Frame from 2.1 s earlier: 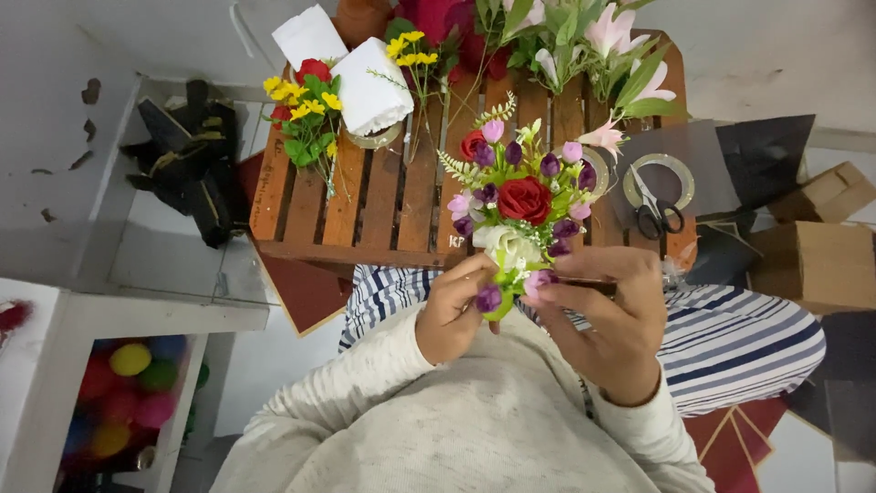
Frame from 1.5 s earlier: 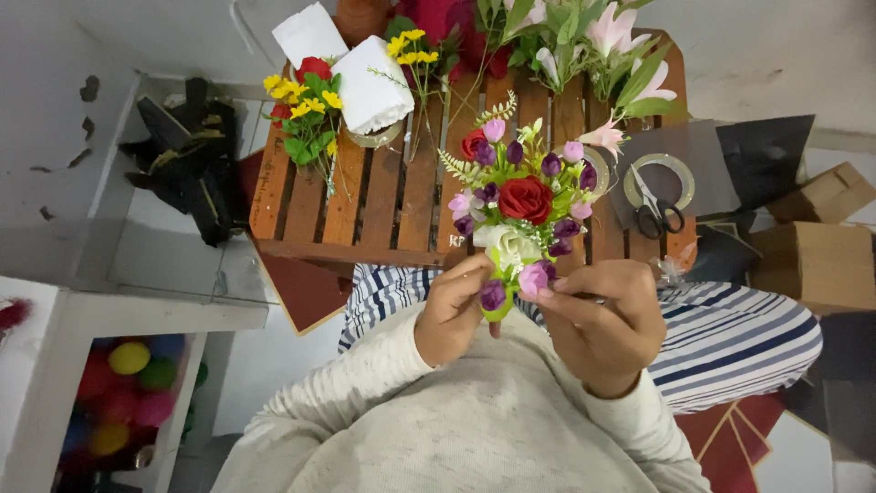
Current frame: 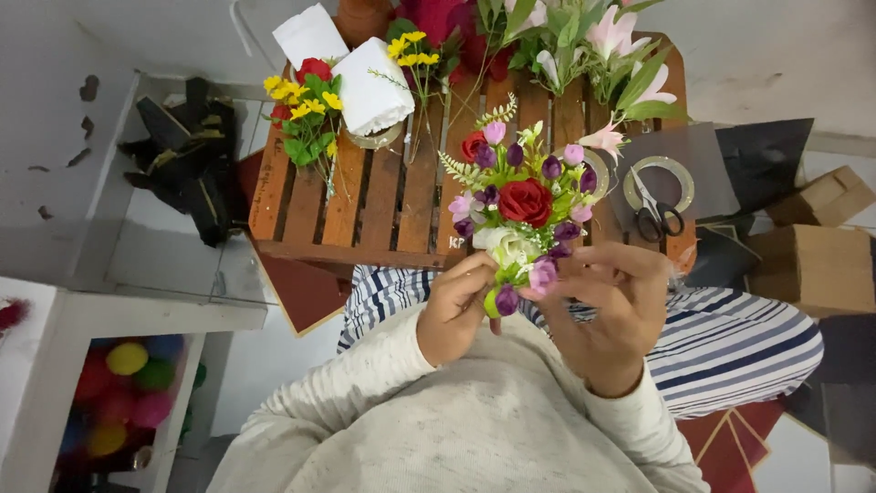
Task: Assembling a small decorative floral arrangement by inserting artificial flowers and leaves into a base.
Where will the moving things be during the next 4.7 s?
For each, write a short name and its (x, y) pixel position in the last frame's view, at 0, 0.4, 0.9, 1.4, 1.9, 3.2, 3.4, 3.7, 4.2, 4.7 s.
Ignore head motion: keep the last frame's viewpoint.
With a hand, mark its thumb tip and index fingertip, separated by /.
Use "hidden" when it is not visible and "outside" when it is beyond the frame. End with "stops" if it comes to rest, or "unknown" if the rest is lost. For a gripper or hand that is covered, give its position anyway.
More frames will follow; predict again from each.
left hand: (492, 276)/(508, 301) (494, 277)/(505, 307) (492, 275)/(505, 305) (492, 275)/(507, 302) (494, 275)/(508, 302) (482, 268)/(505, 290) (481, 270)/(497, 293) (481, 269)/(498, 292) (473, 269)/(496, 294) (477, 275)/(501, 294)
right hand: (530, 280)/(549, 287) (529, 284)/(540, 279) (542, 275)/(547, 292) (524, 291)/(544, 280) (535, 292)/(551, 284) (533, 293)/(532, 288) (522, 305)/(496, 305) (525, 291)/(507, 293) (535, 280)/(529, 287) (526, 286)/(535, 288)

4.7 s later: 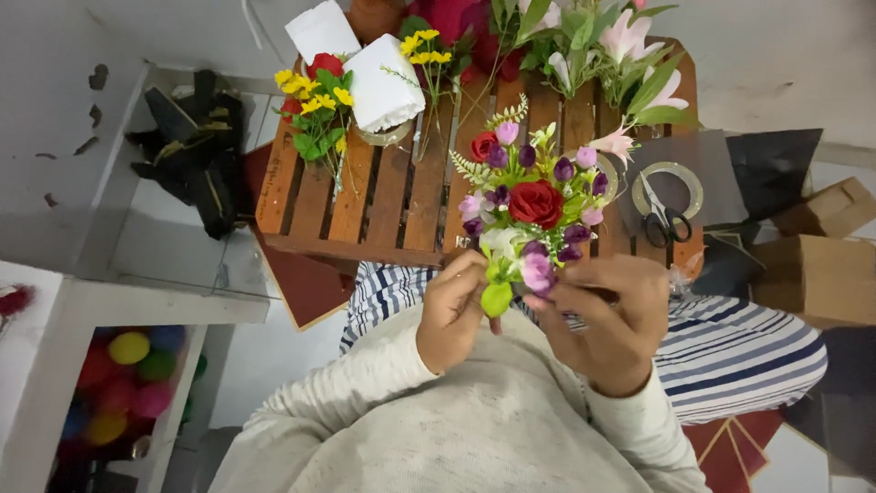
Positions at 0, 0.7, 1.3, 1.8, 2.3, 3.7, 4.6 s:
left hand: (484, 274)/(508, 294) (480, 267)/(506, 261) (477, 268)/(500, 266) (485, 275)/(510, 284) (483, 272)/(499, 295) (494, 273)/(505, 300) (485, 270)/(509, 283)
right hand: (536, 286)/(544, 288) (529, 295)/(524, 309) (524, 285)/(541, 296) (552, 291)/(574, 265) (538, 280)/(551, 276) (527, 274)/(526, 268) (557, 282)/(538, 258)

